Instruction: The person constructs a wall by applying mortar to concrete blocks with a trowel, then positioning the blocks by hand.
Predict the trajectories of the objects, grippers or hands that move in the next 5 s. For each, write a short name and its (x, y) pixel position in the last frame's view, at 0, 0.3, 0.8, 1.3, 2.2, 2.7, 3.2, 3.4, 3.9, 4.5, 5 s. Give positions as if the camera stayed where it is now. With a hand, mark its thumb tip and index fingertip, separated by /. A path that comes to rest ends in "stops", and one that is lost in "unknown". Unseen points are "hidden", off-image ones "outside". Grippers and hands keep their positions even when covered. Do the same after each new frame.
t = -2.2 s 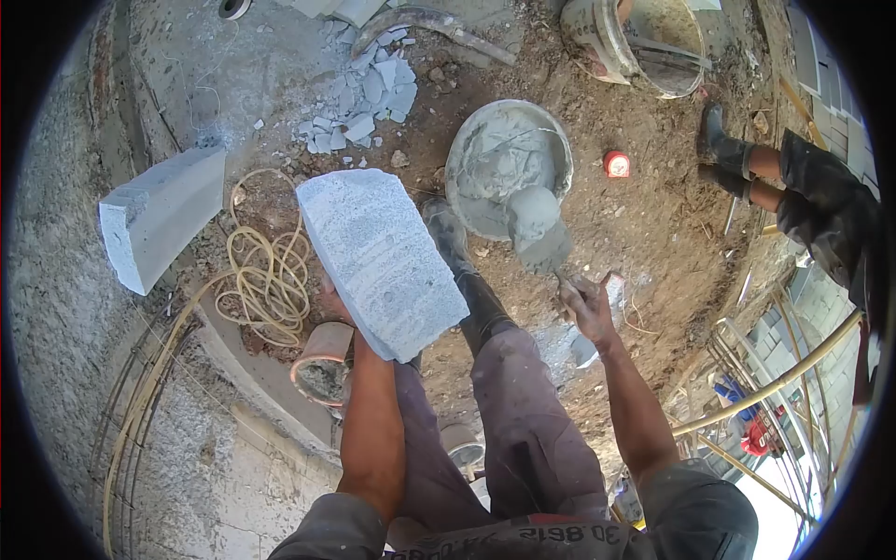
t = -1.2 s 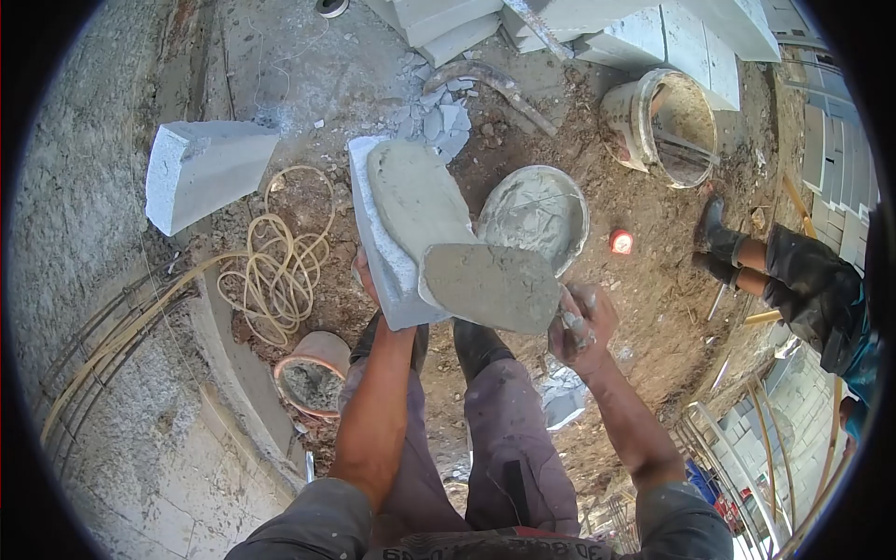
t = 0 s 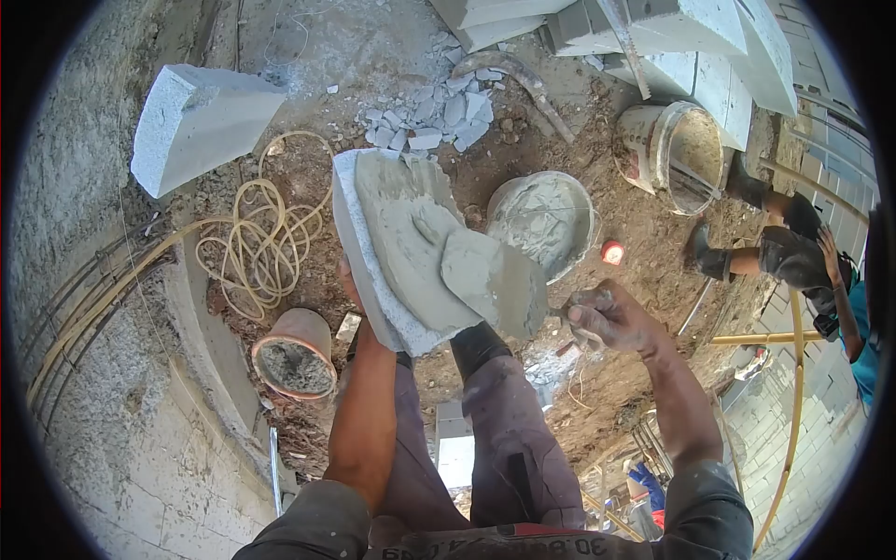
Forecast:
short cut concrete block: (403, 248) (402, 241) (392, 219) (371, 202) (406, 200) (399, 201) (390, 209) (395, 213) (378, 204) (386, 198) (391, 202)
mortar trowel with wooden handle: (498, 283) (562, 273) (501, 303) (522, 254) (475, 198) (464, 306) (464, 236) (464, 173) (444, 276) (443, 230) (465, 278)
left hand: (343, 257)/(375, 217) (343, 252)/(372, 214) (341, 247)/(368, 213) (326, 240)/(348, 209) (360, 229)/(390, 198) (354, 238)/(376, 213) (370, 227)/(404, 208) (368, 225)/(392, 199) (339, 242)/(366, 213) (351, 235)/(379, 211) (359, 238)/(389, 215)
right hand: (571, 315)/(575, 324) (592, 326)/(594, 316) (526, 350)/(534, 338) (527, 291)/(529, 294) (511, 262)/(521, 243) (504, 339)/(506, 319) (528, 267)/(526, 262) (531, 220)/(537, 221) (509, 307)/(513, 301) (500, 270)/(503, 276) (512, 323)/(508, 319)

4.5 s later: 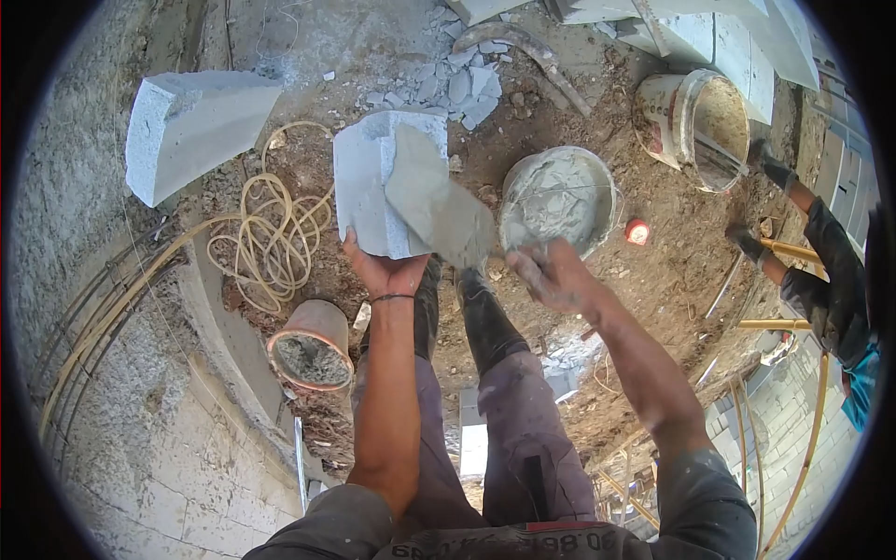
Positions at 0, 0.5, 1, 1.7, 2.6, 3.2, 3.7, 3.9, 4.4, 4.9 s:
short cut concrete block: (385, 185) (391, 188) (381, 196) (188, 281) (49, 241) (98, 217) (123, 215) (129, 211) (136, 211) (136, 212)
mortar trowel with wooden handle: (445, 217) (474, 267) (559, 239) hidden hidden hidden hidden hidden hidden hidden
left hand: (349, 227)/(379, 199) (359, 230)/(390, 202) (352, 236)/(373, 223) (192, 296)/(224, 257) (184, 278)/(211, 253) (194, 192)/(207, 182) (181, 205)/(193, 194) (189, 197)/(201, 187) (186, 203)/(193, 194) (185, 200)/(194, 190)
right hand: (508, 259)/(513, 265) (526, 316)/(523, 311) (567, 289)/(583, 267) (206, 330)/(157, 310) unknown

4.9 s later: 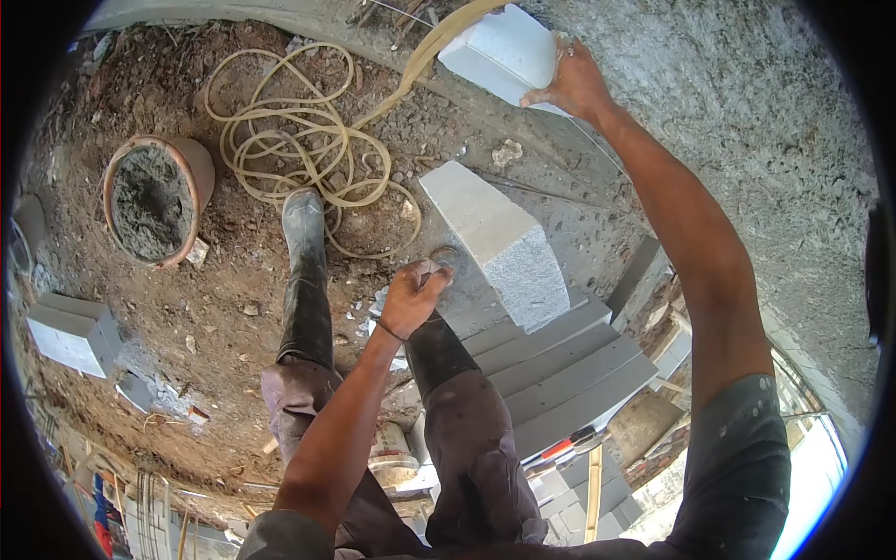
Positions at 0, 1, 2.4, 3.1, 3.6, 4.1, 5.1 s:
short cut concrete block: (501, 53) (527, 64) (527, 64) (531, 77) (529, 71) (530, 78) (531, 79)
left hand: (449, 273)/(449, 277) (463, 134)/(451, 104) (475, 89)/(457, 84) (555, 83)/(569, 59) (559, 71)/(571, 49) (552, 70)/(576, 56) (532, 92)/(573, 63)
right hand: (525, 106)/(553, 47) (552, 145)/(572, 131) (568, 199)/(563, 193) (524, 302)/(519, 295) (527, 308)/(517, 302) (542, 288)/(532, 283) (534, 300)/(516, 295)

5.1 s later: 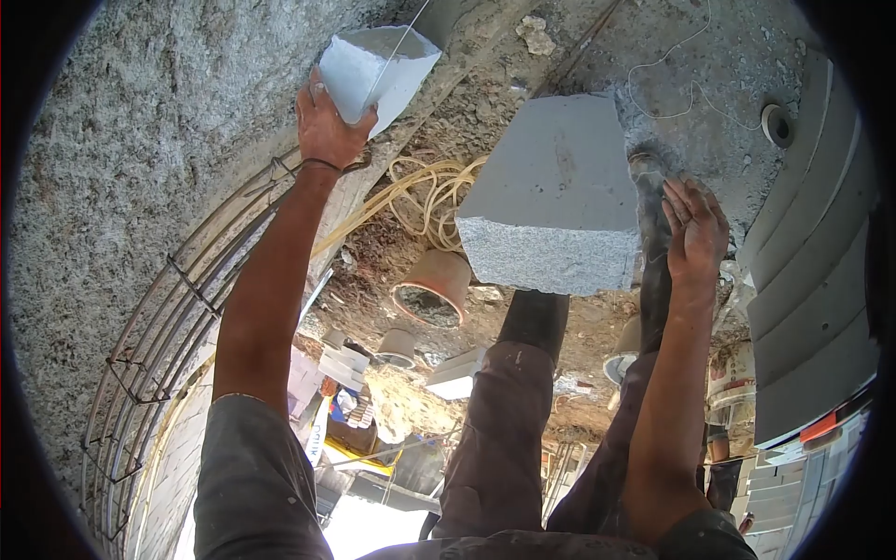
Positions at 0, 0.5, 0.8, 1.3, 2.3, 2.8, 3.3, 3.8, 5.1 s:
short cut concrete block: (377, 77) (378, 75) (376, 75) (370, 78) (372, 78) (372, 78) (371, 77) (351, 69) (371, 82)
mortar trowel with wooden handle: hidden hidden hidden hidden hidden hidden (629, 400) (627, 369) hidden
long concrete block: (552, 199) (552, 199) (552, 199) (552, 199) (712, 133) (817, 98) (639, 207) stops
left hand: (372, 110)/(327, 71) (370, 107)/(320, 68) (366, 106)/(316, 67) (360, 109)/(307, 70) unknown
right hand: (694, 183)/(686, 180) (665, 197)/(666, 171) (662, 250)/(662, 221) (539, 248)/(489, 196) unknown

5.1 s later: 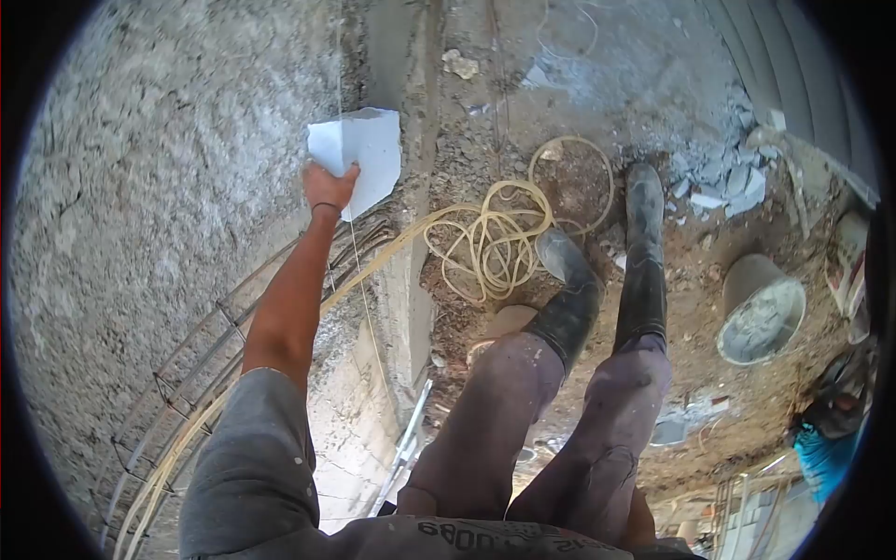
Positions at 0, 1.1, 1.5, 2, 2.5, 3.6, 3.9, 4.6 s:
mortar trowel with wooden handle: hidden (371, 61) (306, 108) (329, 113) (343, 55) (401, 76) (420, 74) (398, 92)
right hand: (654, 411)/(672, 412) (425, 106)/(431, 94) (279, 123)/(283, 100) (316, 125)/(320, 108) (361, 113)/(359, 98) (457, 134)/(460, 106) (494, 88)/(514, 77) (454, 74)/(456, 70)

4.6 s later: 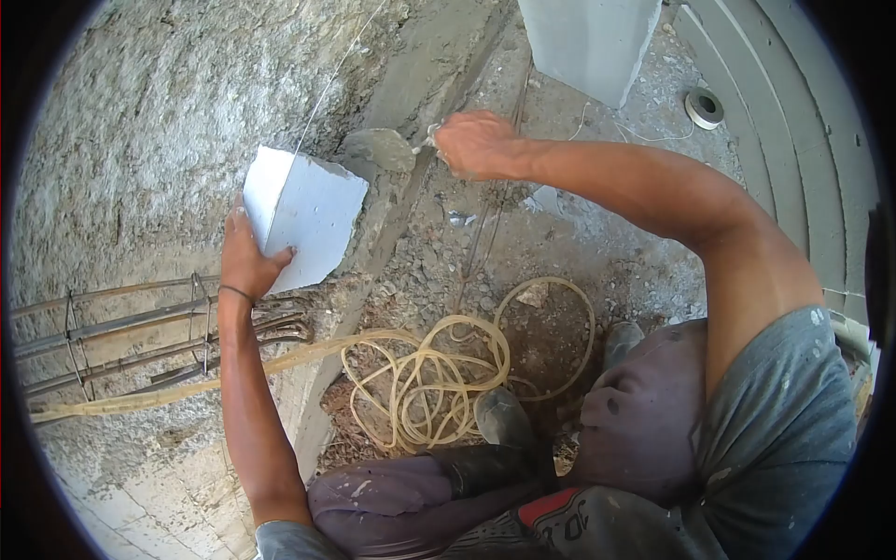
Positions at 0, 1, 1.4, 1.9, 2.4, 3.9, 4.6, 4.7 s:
mortar trowel with wooden handle: (384, 148) (360, 156) (396, 197) (353, 240) (422, 213) (365, 234) (395, 167) (399, 184)
left hand: (286, 251)/(239, 197) (287, 248)/(237, 197) (286, 247)/(234, 196) (287, 245)/(235, 195) (268, 206)/(255, 213) (259, 212)/(248, 219) (257, 213)/(237, 207) (255, 214)/(233, 213)
right hand: (460, 153)/(463, 151) (451, 153)/(453, 151) (449, 244)/(461, 247) (346, 303)/(368, 300) (475, 252)/(485, 218) (435, 211)/(417, 193) (479, 162)/(469, 147) (482, 174)/(470, 159)

